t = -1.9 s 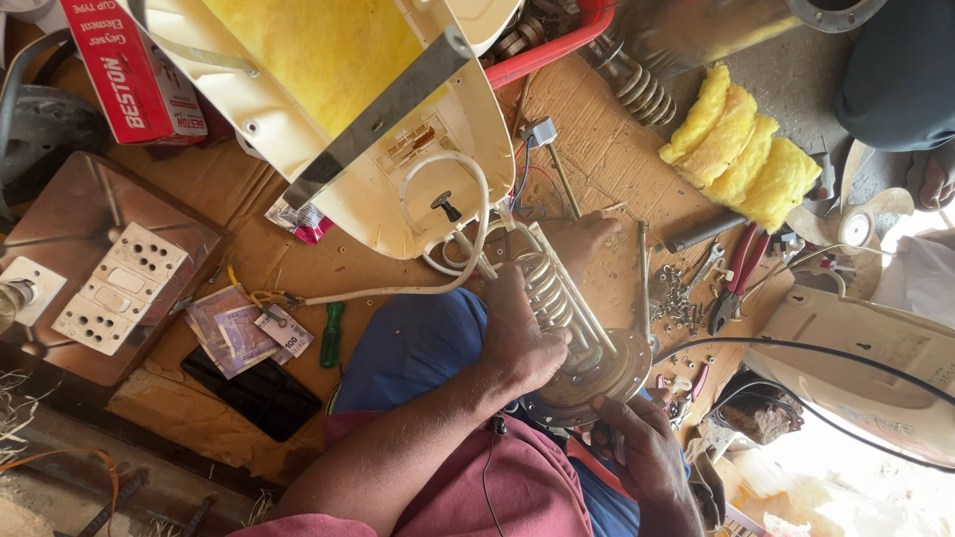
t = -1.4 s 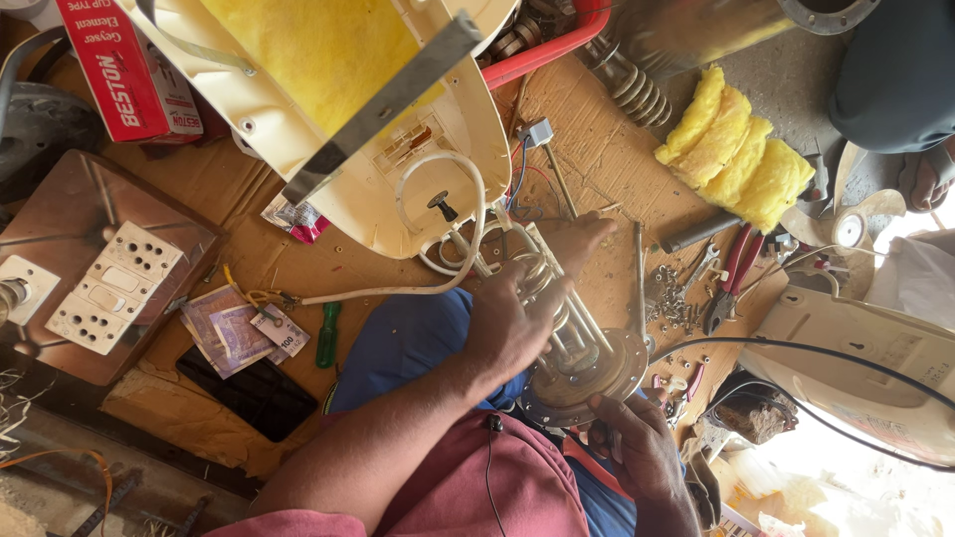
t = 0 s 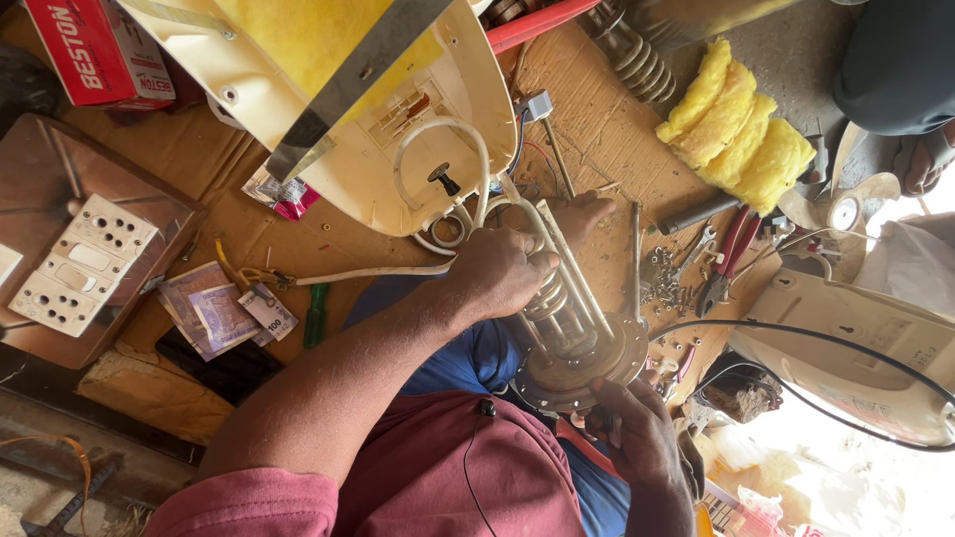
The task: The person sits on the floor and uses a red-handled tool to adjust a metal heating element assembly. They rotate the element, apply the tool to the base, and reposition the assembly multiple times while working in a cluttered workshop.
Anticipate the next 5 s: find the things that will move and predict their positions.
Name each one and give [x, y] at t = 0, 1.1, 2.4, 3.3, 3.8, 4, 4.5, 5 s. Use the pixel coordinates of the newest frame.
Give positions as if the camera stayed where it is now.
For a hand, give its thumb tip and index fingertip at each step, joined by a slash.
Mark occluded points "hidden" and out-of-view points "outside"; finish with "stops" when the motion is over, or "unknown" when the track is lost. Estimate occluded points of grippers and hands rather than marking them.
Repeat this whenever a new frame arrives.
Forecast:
metal heating element assembly with round flange: [567, 318] [566, 314] [550, 300] [544, 282] [552, 278] [554, 274] [555, 267] [539, 261]
left hand: [535, 275]/[546, 264] [552, 259]/[521, 223] [535, 260]/[523, 235] [554, 366]/[557, 320] [552, 337]/[560, 306] [550, 328]/[563, 301] [536, 314]/[560, 289] [526, 293]/[548, 279]
right hand: [604, 385]/[594, 384] [607, 383]/[598, 376] [571, 328]/[562, 349] [571, 307]/[561, 319] [573, 295]/[559, 308] [572, 300]/[559, 303] [569, 292]/[556, 297] [582, 365]/[586, 327]

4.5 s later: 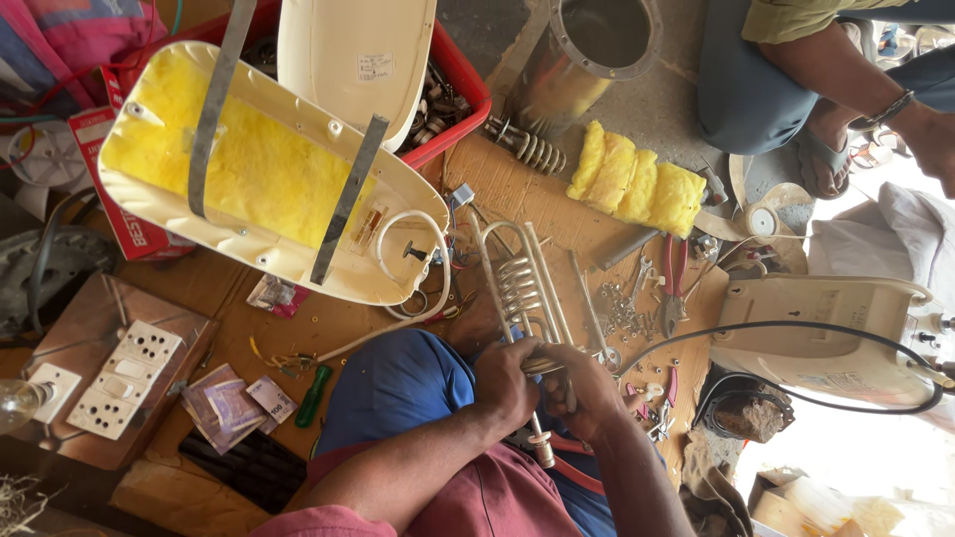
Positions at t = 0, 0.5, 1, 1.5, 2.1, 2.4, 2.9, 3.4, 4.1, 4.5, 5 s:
metal heating element assembly with round flange: [533, 328] [518, 327] [514, 325] [513, 330] [512, 333] [506, 334] [506, 331] [508, 332] [510, 329] [506, 326] [502, 325]
small round metal cap: hidden [582, 395] [535, 381] [535, 372] [539, 365] [528, 364] [528, 360] [531, 362] [529, 358] [522, 358] [519, 358]
left hand: [527, 376]/[542, 347] [514, 359]/[531, 341] [510, 359]/[520, 336] [512, 374]/[530, 353] [518, 375]/[527, 354] [507, 375]/[521, 350] [500, 374]/[518, 355] [504, 374]/[521, 353] [508, 370]/[516, 351] [495, 362]/[509, 341] [490, 359]/[504, 341]
right hand: [552, 348]/[542, 356] [575, 411]/[574, 376] [523, 398]/[536, 372] [524, 389]/[544, 356] [528, 376]/[541, 369] [516, 381]/[546, 359] [517, 377]/[540, 361] [521, 376]/[547, 364] [531, 374]/[545, 355] [513, 376]/[536, 349] [507, 372]/[534, 342]

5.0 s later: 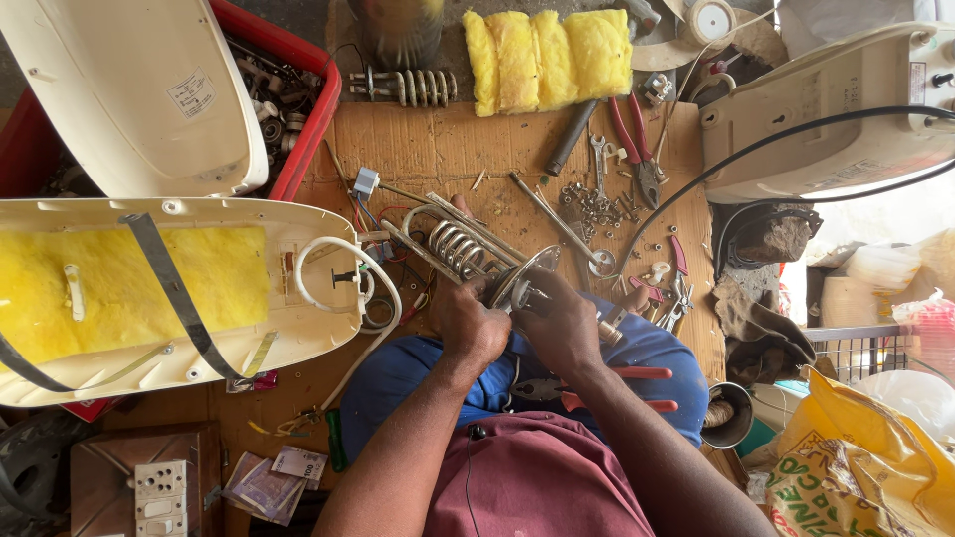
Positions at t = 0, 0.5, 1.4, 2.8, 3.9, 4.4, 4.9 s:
metal heating element assembly with round flange: [491, 270] [490, 272] [493, 272] [540, 302] [588, 333] [530, 335] [492, 319]
left hand: [495, 307]/[501, 284] [497, 309]/[503, 283] [506, 308]/[509, 286] [558, 351]/[555, 312] [615, 401]/[588, 345] [550, 377]/[535, 348] [502, 355]/[498, 338]
right hand: [515, 313]/[530, 271] [511, 305]/[531, 270] [517, 308]/[529, 287] [571, 346]/[582, 326] [652, 381]/[647, 360] [565, 392]/[568, 381] [510, 354]/[522, 329]

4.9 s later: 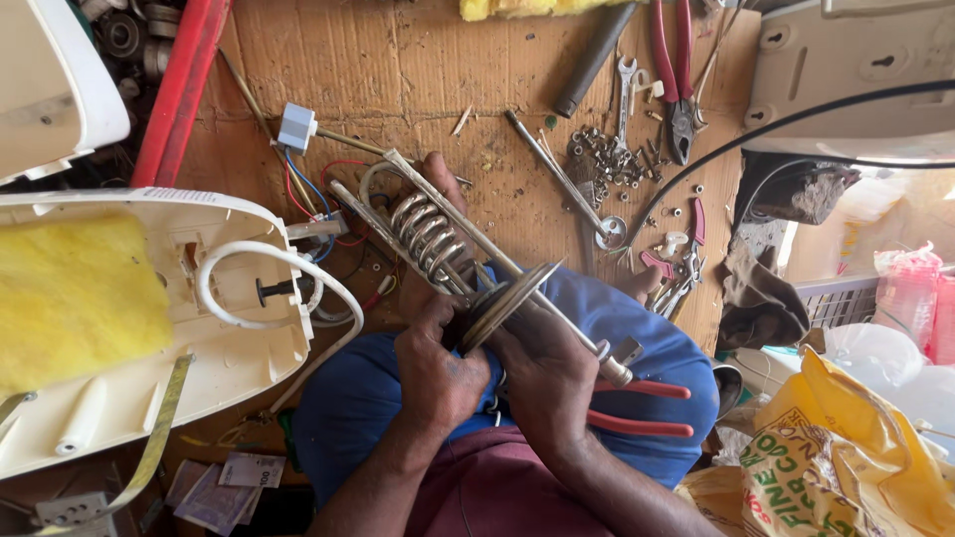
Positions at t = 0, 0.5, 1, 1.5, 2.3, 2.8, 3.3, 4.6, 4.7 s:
metal heating element assembly with round flange: [472, 283] [463, 271] [511, 286] [545, 288] [553, 284] [530, 276] [488, 246] [504, 215] [505, 212]
left hand: [482, 324]/[478, 305] [469, 319]/[474, 293] [527, 332]/[526, 311] [555, 340]/[552, 314] [574, 360]/[569, 311] [540, 334]/[533, 304] [490, 283]/[495, 267] [538, 248]/[531, 229] [538, 250]/[534, 228]
right hand: [492, 329]/[506, 297] [484, 315]/[501, 285] [581, 322]/[543, 275] [590, 270]/[563, 204] [493, 256]/[459, 205] [662, 204]/[656, 182] [577, 291]/[564, 265] [557, 252]/[576, 234] [560, 250]/[587, 227]

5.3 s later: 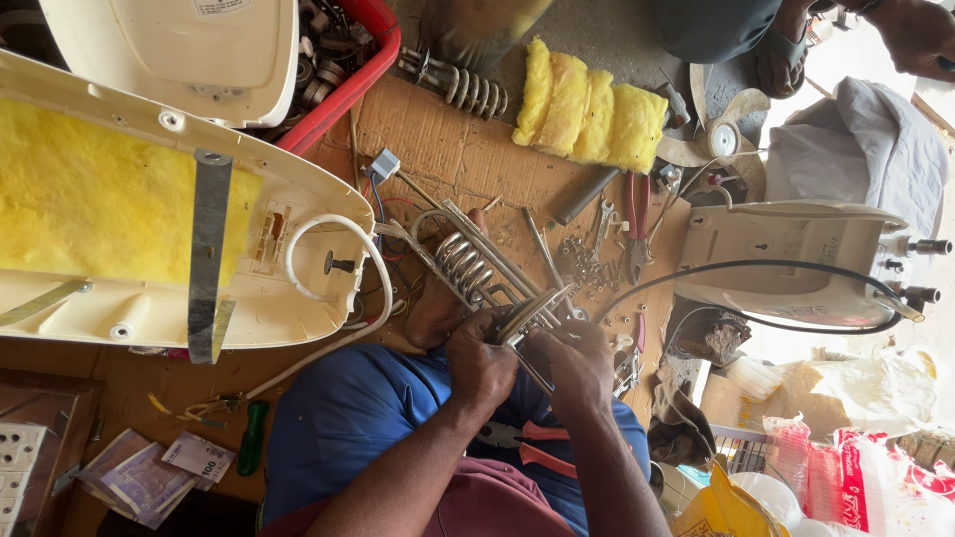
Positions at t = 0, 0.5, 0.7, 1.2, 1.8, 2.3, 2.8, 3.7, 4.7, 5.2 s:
metal heating element assembly with round flange: [498, 294] [503, 296] [504, 296] [519, 297] [544, 289] [542, 288] [539, 292] [509, 285] [480, 303] [490, 302]
left hand: [508, 340]/[517, 314] [511, 342]/[521, 317] [511, 341]/[523, 318] [531, 345]/[542, 316] [568, 344]/[570, 302] [565, 344]/[568, 303] [554, 350]/[563, 306] [517, 293]/[503, 276] [492, 261]/[422, 264] [503, 251]/[437, 254]
right hand: [538, 333]/[561, 325] [547, 325]/[569, 317] [547, 326]/[574, 320] [560, 324]/[583, 320] [585, 322]/[603, 314] [583, 324]/[602, 316] [572, 348]/[581, 312] [558, 313]/[552, 312] [491, 330]/[493, 336] [512, 333]/[507, 332]

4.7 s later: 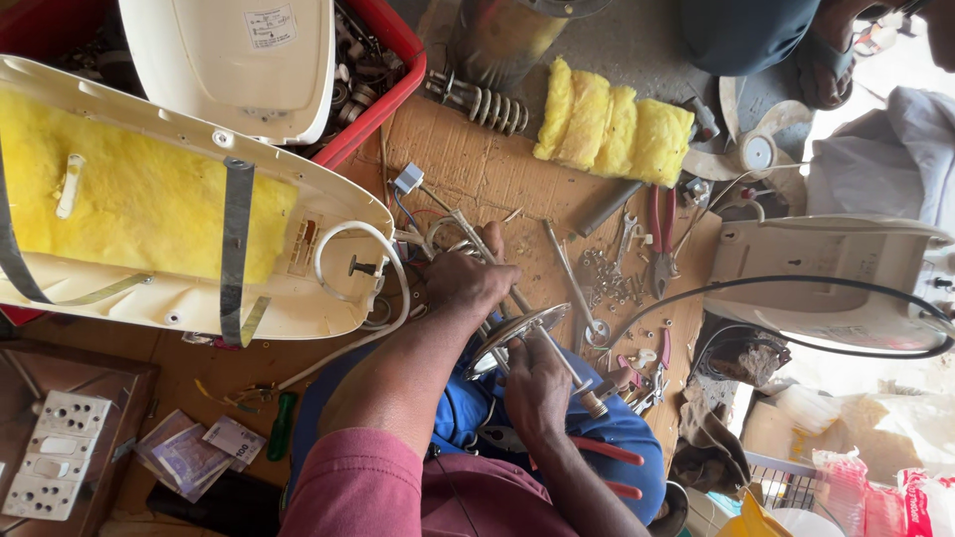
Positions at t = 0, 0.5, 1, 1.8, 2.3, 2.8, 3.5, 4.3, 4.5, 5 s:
metal heating element assembly with round flange: [504, 313] [515, 313] [514, 311] [506, 306] [483, 299] [492, 305] [496, 317] [503, 325] [506, 324] [513, 322]
pliers with light red handles: [585, 459] [585, 459] [585, 459] [585, 459] [585, 459] [543, 463] [616, 427] [580, 397] [579, 409] [586, 401]
left hand: [518, 273]/[451, 274] [528, 263]/[465, 265] [510, 234]/[465, 270] [494, 246]/[473, 251] [479, 238]/[458, 235] [495, 229]/[466, 245] [493, 242]/[455, 263] [501, 241]/[451, 260] [501, 243]/[456, 269] [506, 239]/[457, 270]
right hand: [514, 340]/[516, 347] [535, 343]/[531, 344] [550, 339]/[548, 328] [538, 336]/[533, 336] [593, 458]/[608, 449] [571, 502]/[599, 462] [641, 525]/[637, 498] [616, 483]/[610, 470] [628, 500]/[620, 490] [634, 488]/[625, 475]

